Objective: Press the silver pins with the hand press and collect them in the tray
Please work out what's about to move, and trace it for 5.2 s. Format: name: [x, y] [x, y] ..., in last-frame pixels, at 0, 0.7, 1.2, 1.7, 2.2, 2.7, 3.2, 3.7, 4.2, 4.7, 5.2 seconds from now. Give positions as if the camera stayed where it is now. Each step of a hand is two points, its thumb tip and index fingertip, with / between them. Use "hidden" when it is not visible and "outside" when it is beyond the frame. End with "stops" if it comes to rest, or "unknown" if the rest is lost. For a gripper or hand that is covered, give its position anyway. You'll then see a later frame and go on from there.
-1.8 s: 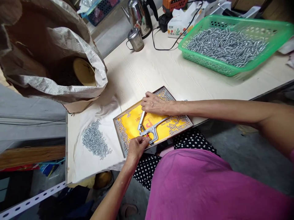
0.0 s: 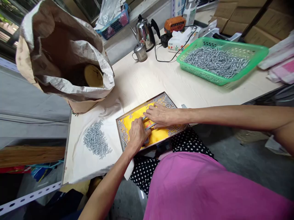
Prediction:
silver hand press pliers: [148, 127] [147, 127] [141, 118] [159, 106] [153, 116] [145, 130] stops
small silver pin: hidden hidden hidden hidden hidden hidden hidden hidden [107, 127] [140, 136] [142, 136]
left hand: [149, 129]/[144, 120] [152, 128]/[147, 120] [124, 107]/[127, 110] [131, 132]/[133, 133] [128, 131]/[128, 122] [123, 127]/[123, 122] [98, 131]/[101, 130] [99, 126]/[102, 127] [109, 124]/[109, 126] [142, 134]/[140, 138] [145, 135]/[142, 139]
right hand: [151, 128]/[147, 119] [152, 125]/[148, 120] [155, 113]/[157, 114] [174, 110]/[174, 111] [168, 119]/[168, 119] [159, 128]/[162, 130] [157, 128]/[157, 129] [156, 128]/[158, 129] [158, 126]/[155, 127] [155, 127]/[153, 129] [157, 127]/[152, 129]

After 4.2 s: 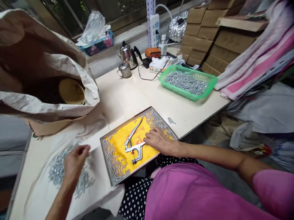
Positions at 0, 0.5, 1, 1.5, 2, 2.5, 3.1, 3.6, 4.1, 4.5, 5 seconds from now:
silver hand press pliers: [136, 147] [137, 147] [137, 147] [137, 147] [137, 147] [140, 145] [138, 141] [131, 151] [133, 145] stops
small silver pin: [90, 150] [131, 156] [133, 156] [134, 156] [134, 157] hidden hidden hidden hidden hidden hidden
left hand: [92, 145]/[92, 147] [134, 153]/[131, 158] [137, 153]/[134, 159] [139, 154]/[134, 159] [138, 154]/[134, 160] [144, 146]/[137, 132] [140, 142]/[137, 137] [107, 144]/[109, 142] [81, 160]/[83, 160] [80, 159]/[83, 158] [132, 150]/[129, 155]
right hand: [149, 141]/[146, 142] [147, 143]/[144, 145] [148, 143]/[143, 145] [146, 144]/[143, 143] [144, 144]/[140, 132] [141, 140]/[138, 134] [142, 136]/[141, 135] [143, 140]/[141, 146] [148, 139]/[143, 142] [147, 140]/[145, 143] [147, 139]/[146, 142]

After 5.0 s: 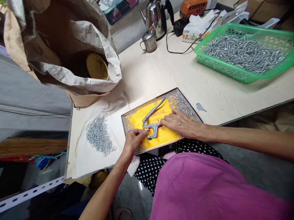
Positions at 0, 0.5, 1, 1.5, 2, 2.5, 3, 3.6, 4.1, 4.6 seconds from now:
silver hand press pliers: [152, 126] [152, 125] [153, 128] [154, 130] [155, 132] [155, 130] [156, 126] [152, 127] [152, 128] [150, 128]
small silver pin: [147, 132] [149, 133] [150, 136] [152, 139] [152, 141] hidden hidden hidden hidden hidden
left hand: [151, 130]/[147, 134] [153, 131]/[147, 137] [155, 134]/[149, 139] [157, 137]/[151, 141] [158, 139]/[152, 144] [155, 136]/[150, 135] [161, 126]/[157, 119] [152, 126]/[147, 116] [104, 128]/[104, 131] [105, 127]/[107, 128]

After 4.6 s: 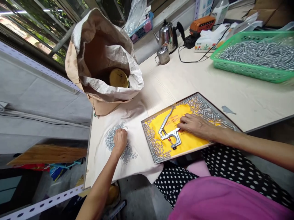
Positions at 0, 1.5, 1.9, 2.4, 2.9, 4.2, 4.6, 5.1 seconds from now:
silver hand press pliers: [172, 133] [171, 133] [173, 131] [176, 122] [179, 128] [178, 133] [178, 134] [181, 136]
small silver pin: hidden [139, 132] [167, 136] [164, 133] [169, 136] [177, 142] [180, 142] [182, 144]
left hand: [125, 132]/[126, 134] [140, 130]/[139, 132] [170, 135]/[166, 135] [166, 132]/[163, 133] [172, 136]/[168, 139] [183, 141]/[176, 145] [187, 141]/[177, 146] [188, 142]/[179, 148]
right hand: [181, 128]/[180, 127] [181, 127]/[181, 127] [183, 126]/[181, 127] [189, 117]/[187, 119] [192, 123]/[189, 125] [189, 127]/[186, 128] [177, 111]/[178, 114] [188, 129]/[178, 117]

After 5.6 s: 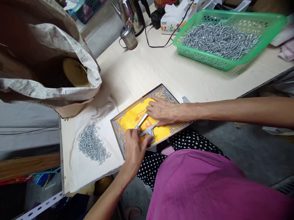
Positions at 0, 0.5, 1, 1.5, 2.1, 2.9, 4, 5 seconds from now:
silver hand press pliers: [147, 130] [147, 122] [142, 134] [137, 131] [140, 127] [140, 125] [141, 126] [141, 132]
small silver pin: hidden hidden hidden hidden [100, 128] [137, 133] hidden hidden
left hand: [148, 134]/[142, 130] [149, 124]/[148, 120] [136, 120]/[138, 120] [97, 128]/[98, 129] [102, 127]/[104, 127] [138, 131]/[138, 135] [143, 129]/[138, 122] [138, 117]/[140, 117]
right hand: [154, 126]/[149, 115] [150, 117]/[151, 118] [150, 124]/[150, 125] [151, 123]/[153, 127] [152, 122]/[153, 125] [152, 119]/[151, 122] [149, 124]/[141, 114] [150, 124]/[150, 126]

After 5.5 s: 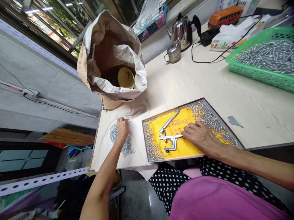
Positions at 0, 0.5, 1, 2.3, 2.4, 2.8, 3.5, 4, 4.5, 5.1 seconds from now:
silver hand press pliers: [171, 137] [170, 137] [171, 137] [171, 139] [172, 139] [172, 141] [172, 141] [173, 140] [179, 138] [176, 134]
small silver pin: hidden [132, 121] [167, 141] [168, 148] [168, 148] [168, 149] [169, 149] [168, 149] hidden hidden
left hand: [127, 122]/[130, 121] [136, 121]/[136, 123] [168, 141]/[167, 144] [174, 147]/[167, 151] [174, 147]/[167, 151] [172, 149]/[167, 152] [173, 148]/[167, 154] [170, 146]/[167, 151] [182, 140]/[182, 124] [177, 133]/[175, 125]
right hand: [186, 133]/[185, 136] [185, 133]/[184, 136] [184, 133]/[184, 135] [179, 136]/[172, 120] [176, 133]/[172, 121] [175, 119]/[176, 120] [178, 129]/[177, 122] [183, 137]/[174, 124] [186, 142]/[182, 125] [182, 129]/[180, 125]

